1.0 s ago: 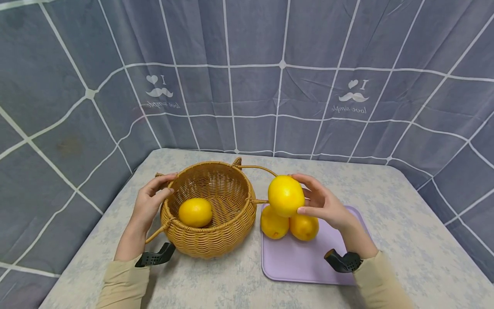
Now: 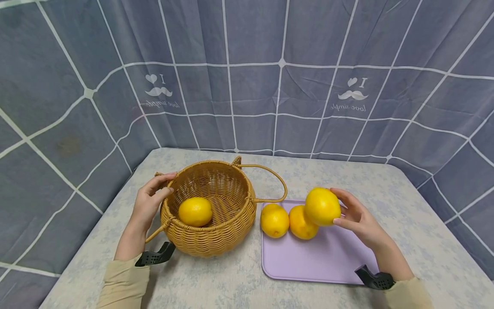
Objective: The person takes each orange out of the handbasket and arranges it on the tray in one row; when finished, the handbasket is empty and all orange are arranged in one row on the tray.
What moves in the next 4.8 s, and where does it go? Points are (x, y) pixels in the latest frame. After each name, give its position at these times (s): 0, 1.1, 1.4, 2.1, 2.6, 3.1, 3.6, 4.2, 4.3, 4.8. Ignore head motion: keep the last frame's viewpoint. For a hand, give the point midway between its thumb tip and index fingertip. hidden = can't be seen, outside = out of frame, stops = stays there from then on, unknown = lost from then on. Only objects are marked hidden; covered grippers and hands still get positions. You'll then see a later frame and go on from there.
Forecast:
yellow-orange citrus fruit: (323, 207) (337, 218) (335, 222) (334, 227) (334, 227) (335, 227) (336, 228) (338, 228) (338, 227) (333, 226)
right hand: (330, 206) (345, 216) (341, 220) (339, 223) (340, 224) (340, 223) (339, 223) (338, 223) (337, 222) (333, 223)

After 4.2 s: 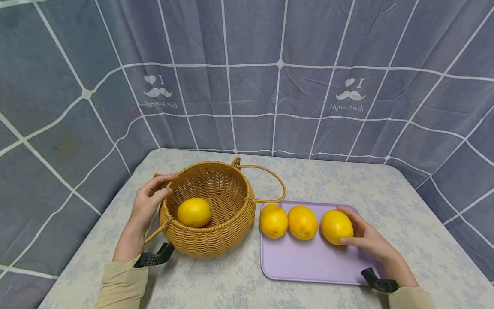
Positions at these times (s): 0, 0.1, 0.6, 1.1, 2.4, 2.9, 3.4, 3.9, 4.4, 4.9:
yellow-orange citrus fruit: (337, 227) (337, 226) (332, 226) (334, 226) (333, 228) (333, 229) (337, 229) (341, 230) (347, 230) (347, 229)
right hand: (337, 223) (337, 222) (332, 223) (330, 223) (324, 223) (323, 220) (326, 218) (332, 215) (341, 211) (350, 200)

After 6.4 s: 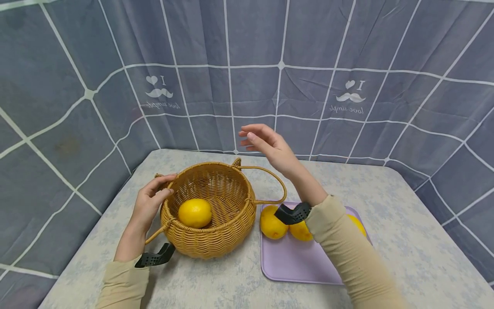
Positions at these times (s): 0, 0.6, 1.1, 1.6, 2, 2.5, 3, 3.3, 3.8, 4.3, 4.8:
right hand: (242, 133) (194, 138) (185, 158) (184, 185) (182, 193) (187, 202) (190, 208) (194, 207) (193, 209) (194, 211) (192, 206)

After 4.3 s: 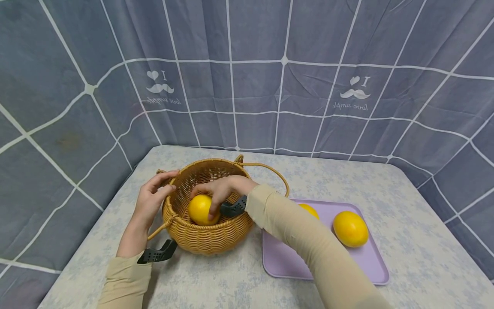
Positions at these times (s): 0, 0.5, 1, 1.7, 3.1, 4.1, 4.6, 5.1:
yellow-orange citrus fruit: (204, 209) (201, 205) (198, 197) (216, 180) (332, 182) (381, 207) (385, 215) (381, 223)
right hand: (196, 209) (194, 204) (193, 196) (213, 174) (336, 177) (387, 204) (390, 212) (385, 218)

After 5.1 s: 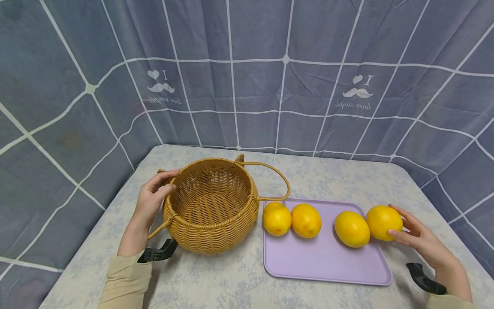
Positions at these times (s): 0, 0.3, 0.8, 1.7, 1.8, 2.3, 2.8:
yellow-orange citrus fruit: (352, 229) (347, 228) (341, 227) (336, 225) stops
yellow-orange citrus fruit: (384, 223) (378, 224) (372, 227) (366, 225) stops
right hand: (388, 218) (382, 218) (375, 220) (369, 218) stops

